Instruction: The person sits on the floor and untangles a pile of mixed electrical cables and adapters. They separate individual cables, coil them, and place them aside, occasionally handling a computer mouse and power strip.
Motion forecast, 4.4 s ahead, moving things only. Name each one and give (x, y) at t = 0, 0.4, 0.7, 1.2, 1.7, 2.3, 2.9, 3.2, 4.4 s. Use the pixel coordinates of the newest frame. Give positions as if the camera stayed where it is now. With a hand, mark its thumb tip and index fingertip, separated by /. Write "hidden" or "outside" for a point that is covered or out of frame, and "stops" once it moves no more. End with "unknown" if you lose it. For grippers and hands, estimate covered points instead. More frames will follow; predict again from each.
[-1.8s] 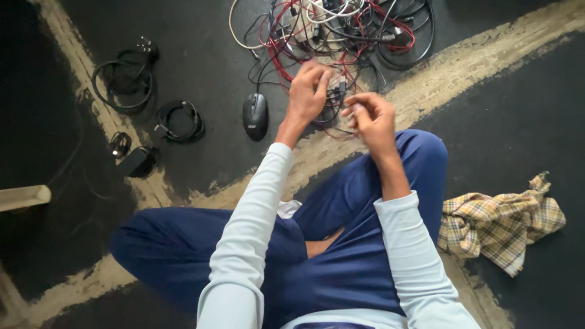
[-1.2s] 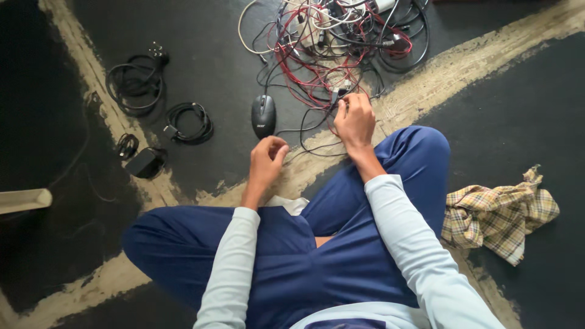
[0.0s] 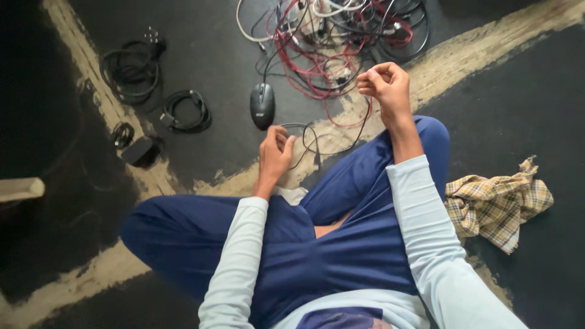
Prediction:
thin black USB cable: (320, 146) (317, 134) (312, 132) (310, 126) (321, 134) (341, 122) (376, 114) (378, 113) (367, 118)
left hand: (292, 138)/(285, 131) (290, 133)/(283, 124) (283, 122)/(279, 127) (272, 115)/(272, 119) (291, 124)/(289, 125) (314, 127)/(310, 114) (366, 60)/(360, 53) (380, 50)/(356, 42) (367, 60)/(357, 54)
right hand: (367, 71)/(366, 72) (324, 103)/(325, 102) (320, 116)/(317, 115) (323, 123)/(319, 120) (334, 101)/(323, 110) (446, 22)/(436, 20) (445, 4)/outside (414, 20)/(409, 18) (379, 53)/(379, 50)

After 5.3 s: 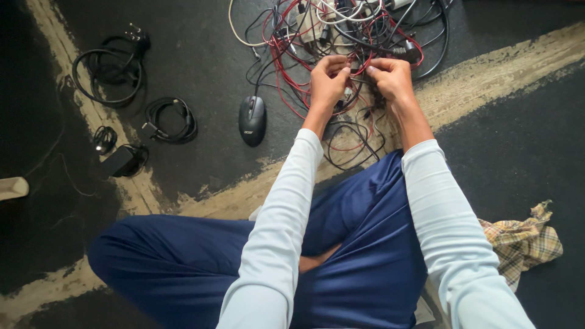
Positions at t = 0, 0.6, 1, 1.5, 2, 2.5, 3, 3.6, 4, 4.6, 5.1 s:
thin black USB cable: (352, 142) (354, 139) (353, 135) (369, 119) (369, 103) (335, 61) (312, 43) (277, 40) (255, 34) (235, 61) (223, 57)
left hand: (348, 69)/(344, 58) (328, 56)/(327, 50) (318, 51)/(319, 44) (310, 38)/(310, 32) (258, 12)/(261, 4) outside outside outside outside outside outside
right hand: (368, 68)/(366, 65) (370, 73)/(371, 59) (387, 64)/(383, 61) (390, 76)/(391, 75) (386, 80)/(388, 75) (373, 91)/(383, 79) (388, 71)/(393, 69) (396, 63)/(400, 63) (391, 64)/(400, 54) (394, 66)/(396, 57) (390, 69)/(390, 56)

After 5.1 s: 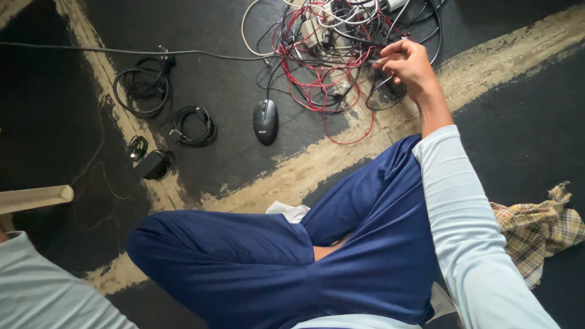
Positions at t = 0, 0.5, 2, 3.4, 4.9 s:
thin black USB cable: (229, 58) (258, 95) (335, 152) (322, 152) (258, 103)
left hand: (36, 70)/(37, 62) (201, 128)/(200, 123) (349, 68)/(343, 61) (309, 55)/(310, 43) (186, 132)/(193, 128)
right hand: (387, 64)/(386, 52) (384, 56)/(385, 55) (368, 66)/(373, 55) (390, 68)/(386, 62) (372, 81)/(370, 75)

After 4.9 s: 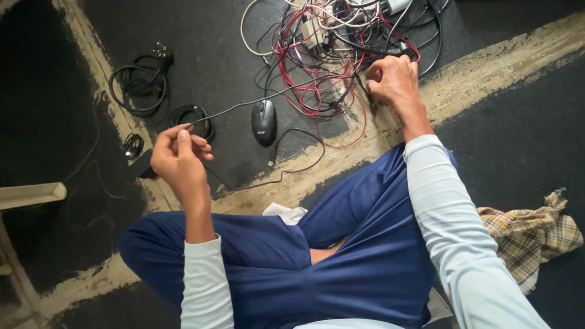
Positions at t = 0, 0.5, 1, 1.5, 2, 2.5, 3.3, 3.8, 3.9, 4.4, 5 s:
thin black USB cable: (256, 102) (261, 119) (283, 152) (273, 153) (263, 144) (253, 117) (292, 172) (308, 170) (304, 167) (307, 159) (309, 161)
left hand: (183, 130)/(191, 126) (218, 154)/(223, 150) (228, 170)/(231, 166) (210, 156)/(213, 151) (193, 154)/(196, 150) (151, 160)/(154, 155) (252, 151)/(253, 145) (296, 157)/(298, 151) (295, 157)/(296, 151) (301, 157)/(297, 150) (312, 178)/(281, 164)
right hand: (370, 82)/(369, 77) (367, 88)/(368, 84) (374, 71)/(373, 66) (364, 81)/(368, 76) (365, 71)/(371, 68) (370, 72)/(370, 66) (348, 80)/(351, 62) (369, 50)/(364, 48) (381, 44)/(376, 43) (361, 116)/(356, 108) (349, 143)/(340, 132)

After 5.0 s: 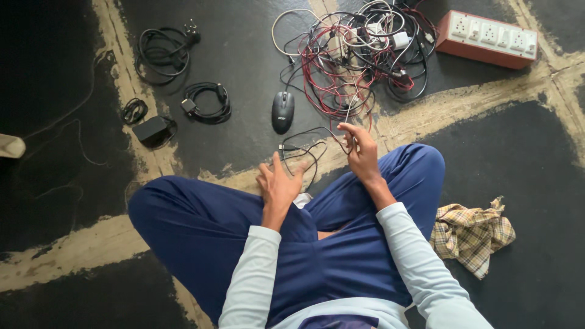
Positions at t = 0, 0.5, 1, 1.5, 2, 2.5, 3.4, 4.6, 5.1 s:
thin black USB cable: (309, 146) (312, 141) (313, 133) (314, 129) (308, 133) (310, 121) (326, 125) (329, 111) (328, 119)
left hand: (304, 166)/(274, 152) (312, 162)/(298, 148) (306, 149)/(302, 148) (307, 158)/(301, 149) (317, 152)/(310, 144) (311, 143)/(305, 132) (330, 91)/(328, 81) (325, 93)/(323, 84) (325, 94)/(321, 85)
right hand: (347, 134)/(342, 124) (331, 149)/(326, 128) (312, 162)/(308, 139) (312, 159)/(315, 139) (320, 144)/(325, 132) (338, 77)/(338, 74) (337, 44)/(338, 42) (343, 25)/(342, 18) (351, 50)/(347, 45)

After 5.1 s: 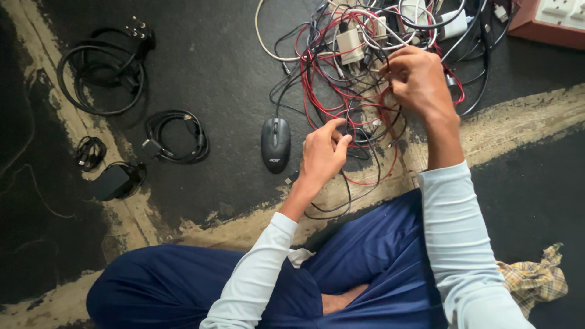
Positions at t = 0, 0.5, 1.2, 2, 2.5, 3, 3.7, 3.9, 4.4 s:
thin black USB cable: (352, 174) (351, 170) (339, 166) (335, 168) (332, 168) (341, 161) (288, 122) (280, 137) (285, 130)
left hand: (349, 138)/(344, 121) (356, 111)/(352, 92) (358, 51)/(362, 50) (365, 46)/(366, 44) (357, 37)/(362, 27) (364, 94)/(369, 75) (289, 135)/(303, 151) (282, 144)/(298, 147) (304, 140)/(306, 124)
right hand: (390, 72)/(384, 64) (397, 33)/(388, 34) (368, 69)/(363, 62) (382, 55)/(384, 37) (374, 56)/(367, 54) (398, 53)/(383, 51) (352, 100)/(348, 90) (364, 92)/(359, 84) (385, 95)/(384, 87)

